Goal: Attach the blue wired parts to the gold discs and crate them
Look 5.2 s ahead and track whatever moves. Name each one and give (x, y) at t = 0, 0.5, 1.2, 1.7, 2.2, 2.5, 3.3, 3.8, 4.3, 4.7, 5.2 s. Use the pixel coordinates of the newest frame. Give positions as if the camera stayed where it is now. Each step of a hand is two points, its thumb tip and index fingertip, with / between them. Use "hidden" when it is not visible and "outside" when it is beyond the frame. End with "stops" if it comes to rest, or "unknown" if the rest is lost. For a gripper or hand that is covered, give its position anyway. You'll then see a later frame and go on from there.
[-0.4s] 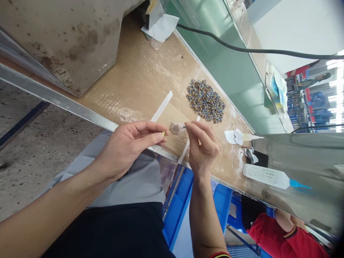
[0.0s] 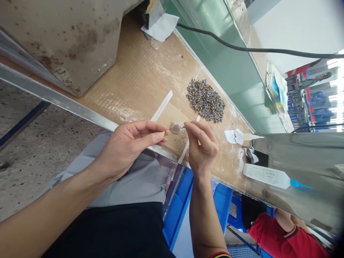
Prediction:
blue and gold wired part: (183, 127) (190, 127) (191, 127) (189, 132) (187, 131) (189, 132) (187, 147) (185, 151) (185, 152) (185, 155) (185, 155)
small gold disc: (164, 133) (164, 133) (164, 133) (164, 133) (164, 133) (164, 134) (178, 148) (179, 150) (179, 151) stops
left hand: (170, 134)/(167, 130) (170, 134)/(167, 130) (171, 133)/(166, 130) (169, 134)/(165, 129) (169, 135)/(166, 131) (170, 135)/(166, 130) (182, 146)/(180, 144) (184, 148)/(182, 147) (185, 149)/(182, 147) (189, 149)/(183, 150) (189, 149)/(181, 152)
right hand: (191, 129)/(182, 126) (196, 128)/(191, 124) (195, 130)/(193, 125) (192, 135)/(190, 132) (191, 133)/(189, 132) (192, 134)/(190, 133) (192, 150)/(193, 147) (190, 152)/(192, 150) (191, 152)/(191, 151) (193, 154)/(190, 154) (195, 157)/(190, 155)

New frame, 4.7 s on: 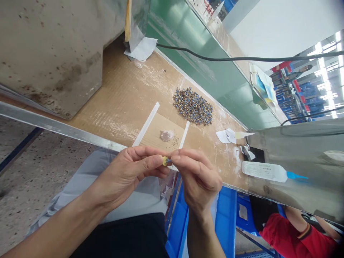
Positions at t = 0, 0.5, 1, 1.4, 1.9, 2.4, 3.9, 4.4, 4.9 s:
blue and gold wired part: (169, 162) (169, 163) (168, 160) (168, 156) (166, 161) (166, 161) (168, 174) (171, 175) (175, 177)
small gold disc: (164, 161) (165, 161) (166, 158) (166, 154) (167, 158) (167, 157) (168, 165) (170, 167) (174, 168)
left hand: (171, 157)/(168, 158) (172, 157)/(168, 160) (172, 155)/(169, 160) (177, 161)/(171, 154) (169, 161)/(172, 155) (164, 162)/(174, 148) (163, 166)/(164, 156) (166, 168)/(166, 159) (170, 169)/(168, 151)
right hand: (179, 160)/(171, 161) (180, 163)/(171, 162) (181, 162)/(170, 159) (175, 169)/(169, 162) (163, 176)/(163, 174) (166, 175)/(168, 171) (167, 170)/(171, 165) (171, 172)/(173, 166) (174, 171)/(176, 167)

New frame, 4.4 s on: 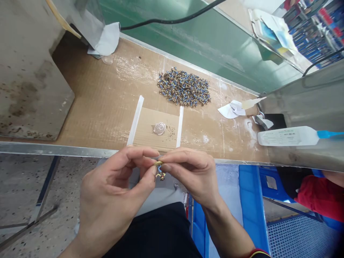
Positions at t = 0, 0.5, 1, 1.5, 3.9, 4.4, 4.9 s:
blue and gold wired part: (160, 172) (165, 173) (169, 180) (164, 174) hidden hidden hidden
small gold disc: (159, 163) (163, 164) (166, 169) (164, 166) hidden hidden hidden
left hand: (156, 166)/(153, 157) (160, 165)/(153, 147) (161, 170)/(154, 148) (163, 167)/(155, 151) (190, 181)/(179, 170) (193, 178)/(181, 170) (196, 177)/(185, 172)
right hand: (158, 169)/(158, 163) (163, 168)/(162, 163) (167, 173)/(169, 168) (166, 170)/(164, 163) (237, 157)/(237, 158) (235, 155)/(235, 156) unknown

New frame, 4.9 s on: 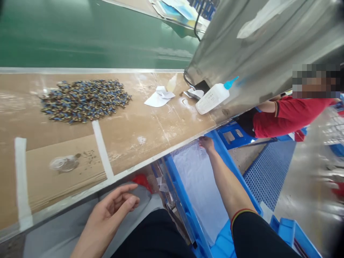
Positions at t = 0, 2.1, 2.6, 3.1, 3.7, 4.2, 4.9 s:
blue and gold wired part: hidden hidden (72, 189) (33, 252) (43, 226) (50, 233) (47, 174)
small gold disc: hidden hidden hidden outside (47, 225) (49, 238) (31, 213)

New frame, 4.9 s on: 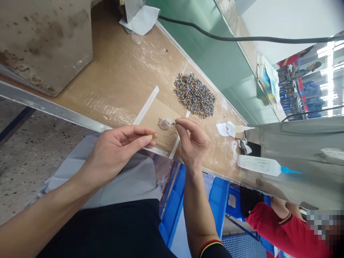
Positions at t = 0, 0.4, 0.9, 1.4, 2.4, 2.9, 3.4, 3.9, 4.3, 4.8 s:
blue and gold wired part: (173, 124) (172, 122) (171, 121) (173, 121) (176, 120) (189, 128) (169, 149) stops
small gold disc: (150, 136) (149, 133) (149, 134) (149, 135) (150, 134) (153, 142) (161, 149) stops
left hand: (154, 138)/(153, 134) (154, 132)/(153, 131) (153, 133)/(153, 132) (152, 133)/(152, 132) (153, 133)/(152, 132) (156, 143)/(156, 138) (164, 150)/(163, 145) stops
right hand: (179, 125)/(176, 122) (178, 123)/(174, 122) (177, 123)/(173, 121) (180, 123)/(175, 120) (181, 122)/(179, 118) (190, 131)/(190, 127) (173, 151)/(177, 147) (172, 150)/(173, 147) stops

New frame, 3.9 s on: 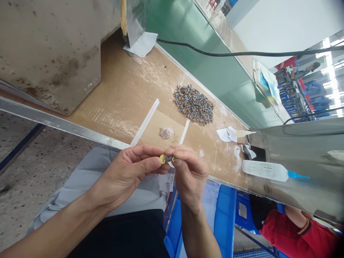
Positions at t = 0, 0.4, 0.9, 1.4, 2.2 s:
left hand: (165, 160)/(164, 154) (166, 159)/(164, 154) (167, 160)/(164, 156) (171, 159)/(166, 156) (169, 163)/(174, 156)
right hand: (172, 159)/(173, 156) (173, 159)/(172, 157) (172, 160)/(172, 157) (178, 161)/(175, 161) (175, 173)/(177, 170)

